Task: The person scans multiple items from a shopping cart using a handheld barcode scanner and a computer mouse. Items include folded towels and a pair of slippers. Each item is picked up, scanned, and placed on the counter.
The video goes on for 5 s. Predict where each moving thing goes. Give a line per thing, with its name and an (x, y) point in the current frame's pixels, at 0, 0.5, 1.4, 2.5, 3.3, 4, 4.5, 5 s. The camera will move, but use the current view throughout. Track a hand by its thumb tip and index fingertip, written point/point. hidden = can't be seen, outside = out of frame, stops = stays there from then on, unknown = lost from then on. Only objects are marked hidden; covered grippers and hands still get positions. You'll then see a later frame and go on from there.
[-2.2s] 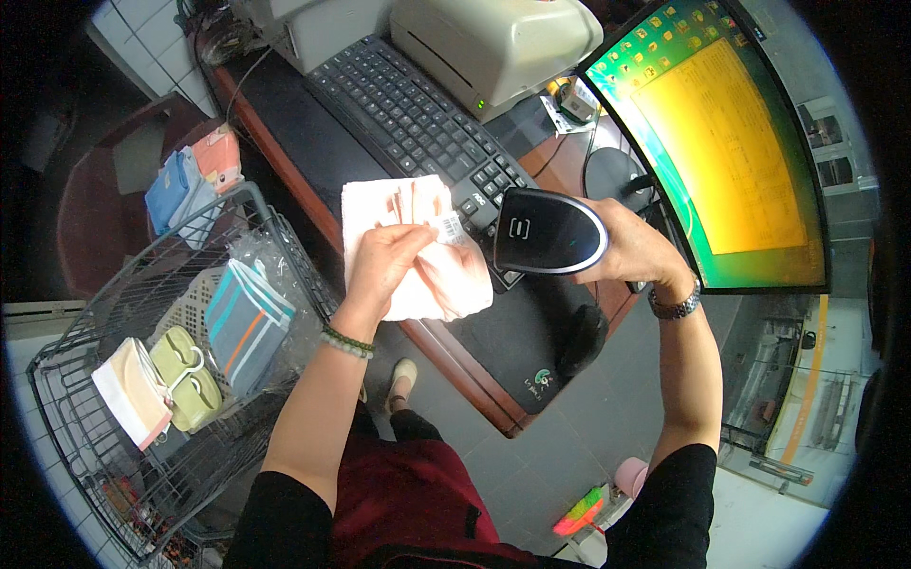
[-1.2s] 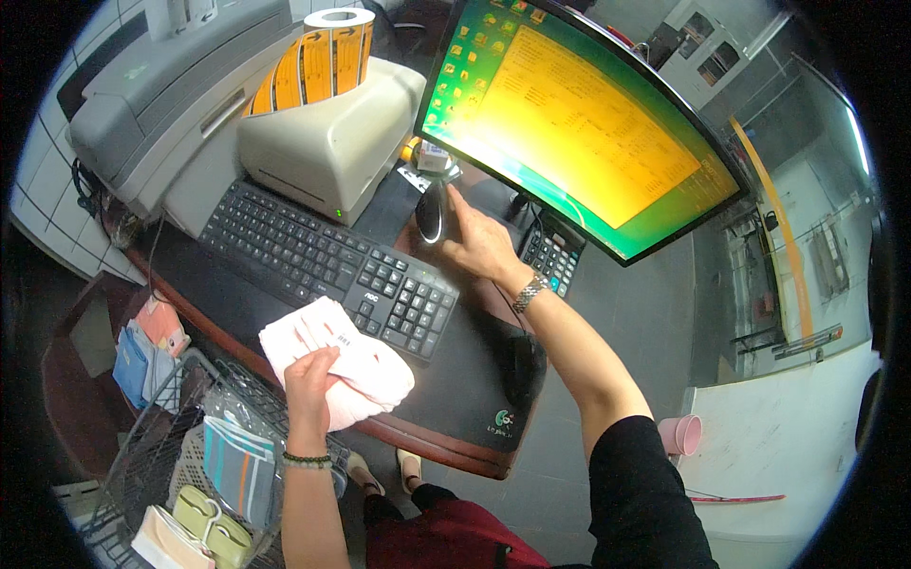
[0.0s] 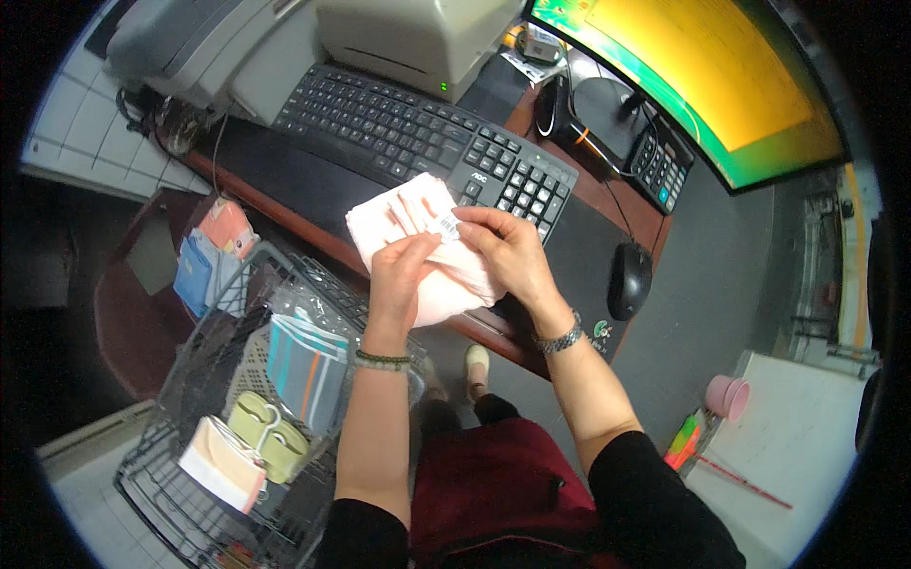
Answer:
folded pale pink towel: (424, 250) (419, 248) (420, 249) (419, 249) (440, 275) (216, 465) (224, 466) (224, 466)
left hand: (429, 236)/(442, 233) (425, 239)/(436, 233) (423, 246)/(432, 245) (427, 245)/(437, 244) (407, 304)/(407, 298) (234, 491)/(235, 484) (310, 361)/(304, 360) (294, 361)/(283, 337)
right hand: (462, 229)/(455, 216) (457, 233)/(443, 221) (455, 236)/(441, 225) (456, 236)/(445, 224) (483, 256)/(481, 267) (381, 387)/(383, 379) (357, 384)/(375, 367) (307, 380)/(309, 365)

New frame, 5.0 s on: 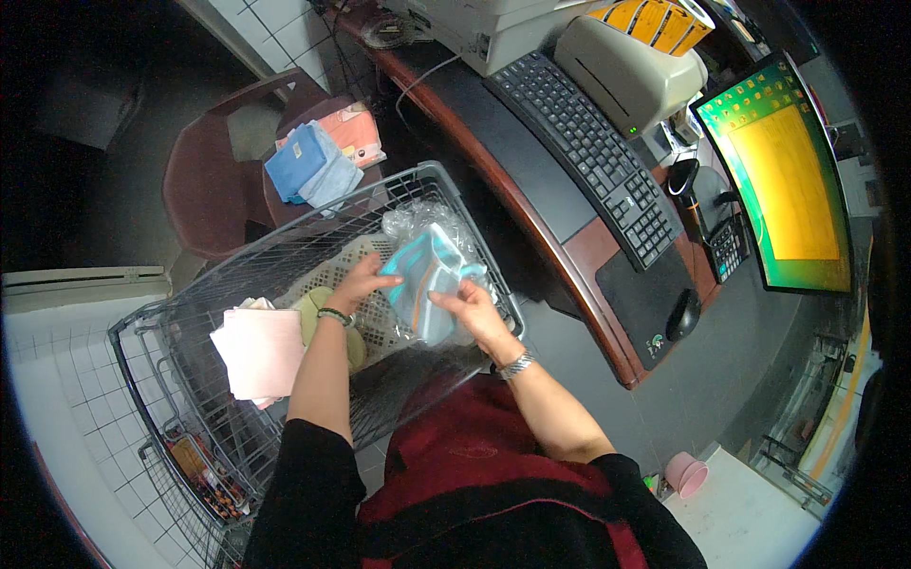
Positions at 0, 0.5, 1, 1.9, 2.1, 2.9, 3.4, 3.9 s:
grey and turquoise striped towel: (431, 282) (621, 111) (589, 233) (588, 231) (596, 230) (588, 231) (582, 234) (584, 238)
left hand: (397, 276)/(383, 251) (520, 162)/(507, 115) (541, 237)/(535, 228) (566, 221)/(567, 230) (577, 217)/(574, 228) (575, 232)/(567, 220) (573, 229)/(567, 223) (571, 235)/(559, 220)
right hand: (434, 292)/(432, 282) (704, 147)/(686, 112) (609, 240)/(612, 227) (598, 269)/(608, 260) (580, 280)/(584, 260) (595, 262)/(600, 258) (588, 266)/(595, 259) (580, 256)/(582, 248)

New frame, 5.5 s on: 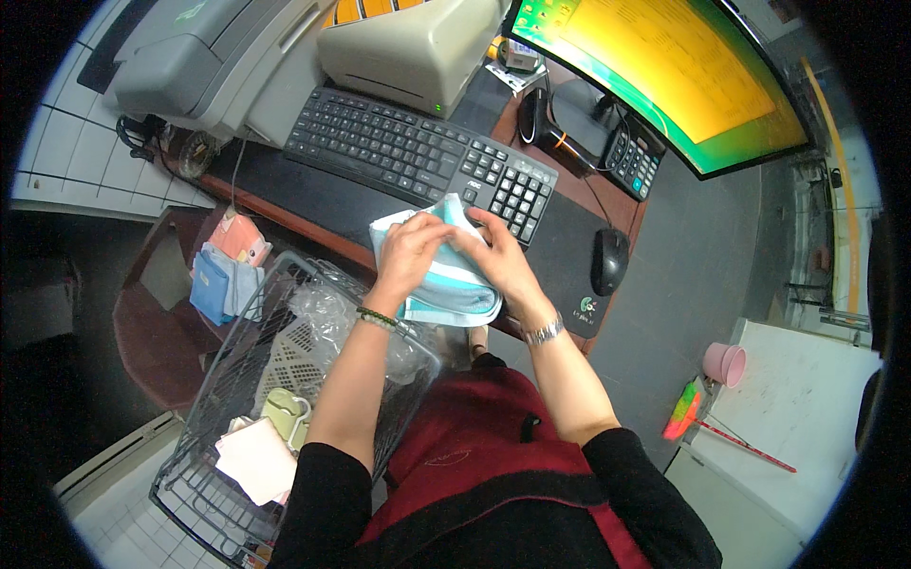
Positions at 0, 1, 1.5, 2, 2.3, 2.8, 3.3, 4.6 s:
black handheld barcode scanner: (549, 129) (549, 129) (549, 129) (549, 129) (549, 129) (538, 112) (509, 176) (521, 128)
grey and turquoise striped towel: (438, 266) (442, 259) (446, 279) (452, 278) (456, 276) (465, 275) (462, 276) (456, 279)
left hand: (439, 240)/(453, 230) (451, 227)/(463, 215) (449, 230)/(449, 227) (409, 233)/(417, 242) (405, 236)/(415, 243) (411, 238)/(422, 242) (411, 237)/(421, 236) (402, 242)/(409, 243)
right hand: (456, 245)/(464, 218) (455, 282)/(461, 246) (456, 283)/(443, 270) (471, 280)/(447, 266) (515, 240)/(503, 221) (554, 151)/(551, 98) (537, 196)/(487, 144) (535, 154)/(533, 99)

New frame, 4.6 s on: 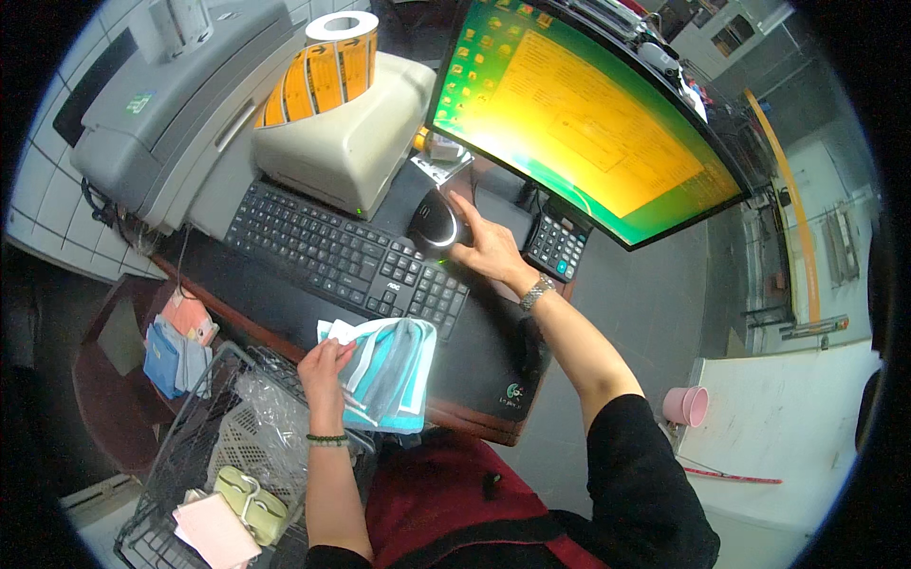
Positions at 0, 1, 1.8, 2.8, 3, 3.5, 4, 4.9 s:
right hand: (456, 249)/(453, 193) (513, 344)/(540, 326) (530, 337)/(544, 327) (525, 336)/(535, 327) (524, 337)/(534, 326) (523, 337)/(533, 329) stops

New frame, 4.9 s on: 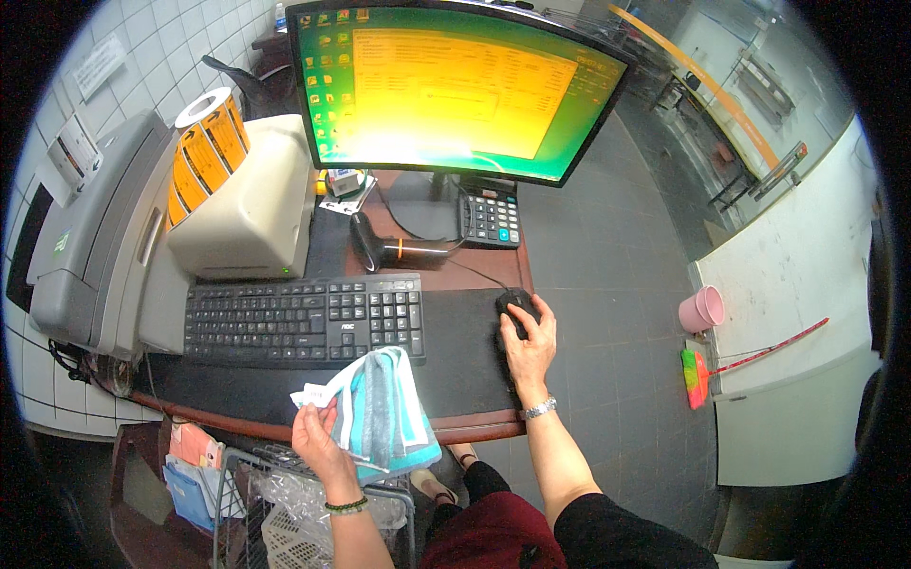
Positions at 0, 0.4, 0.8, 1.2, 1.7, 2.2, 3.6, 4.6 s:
grey and turquoise striped towel: (379, 413) (381, 413) (386, 411) (399, 407) (401, 485) (162, 493) (183, 501) (183, 501)
pair of light green slippers: outside outside outside outside outside outside outside (283, 479)
left hand: (306, 405)/(315, 398) (304, 407)/(309, 395) (296, 418)/(294, 404) (347, 452)/(344, 442) (352, 550)/(338, 520) (160, 541)/(163, 536) outside (219, 522)/(218, 493)
right hand: (506, 319)/(514, 308) (506, 323)/(515, 307) (415, 425)/(411, 410) (429, 392)/(427, 381) (338, 396)/(323, 392) (336, 410)/(333, 401) (307, 540)/(306, 529) (326, 453)/(316, 443)

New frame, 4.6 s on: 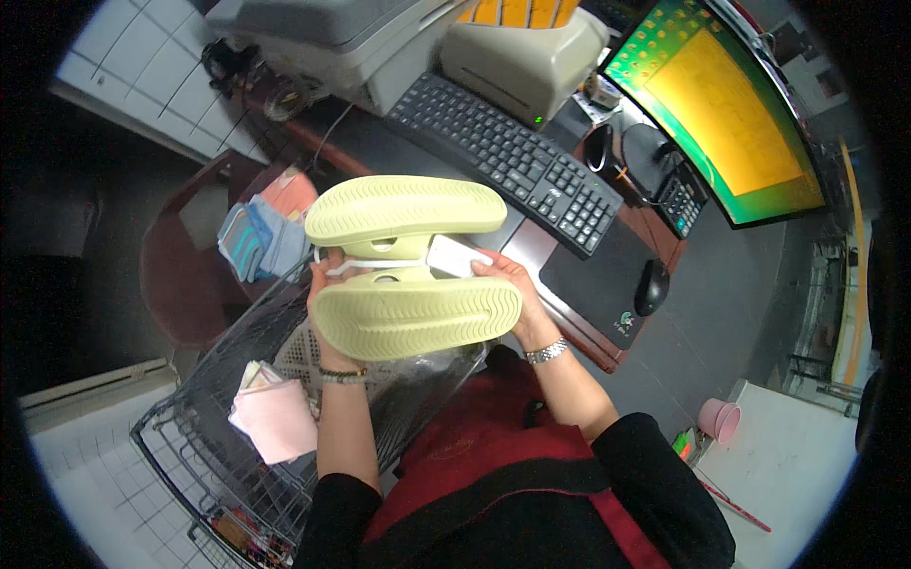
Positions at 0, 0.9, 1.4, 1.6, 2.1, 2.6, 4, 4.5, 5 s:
black handheld barcode scanner: (608, 159) (608, 159) (608, 159) (608, 159) (608, 159) (603, 153) (503, 281) (495, 266) (529, 261)
pair of light green slippers: (410, 266) (383, 318) (371, 327) (369, 326) (361, 327) (362, 323) (365, 321) (362, 327) (364, 319)
left hand: (310, 269)/(335, 244) (312, 322)/(331, 315) (305, 334)/(311, 340) (364, 353)/(377, 359) (386, 351)/(387, 345) (399, 342)/(398, 337) (406, 334)/(404, 329) (392, 343)/(390, 336) (397, 343)/(394, 334)
right hand: (472, 268)/(464, 255) (449, 305)/(446, 300) (437, 335)/(434, 329) (438, 345)/(433, 336) (595, 203)/(592, 179) (613, 190)/(590, 144) (532, 299)/(477, 268) (523, 285)/(483, 235) (550, 292)/(511, 237)

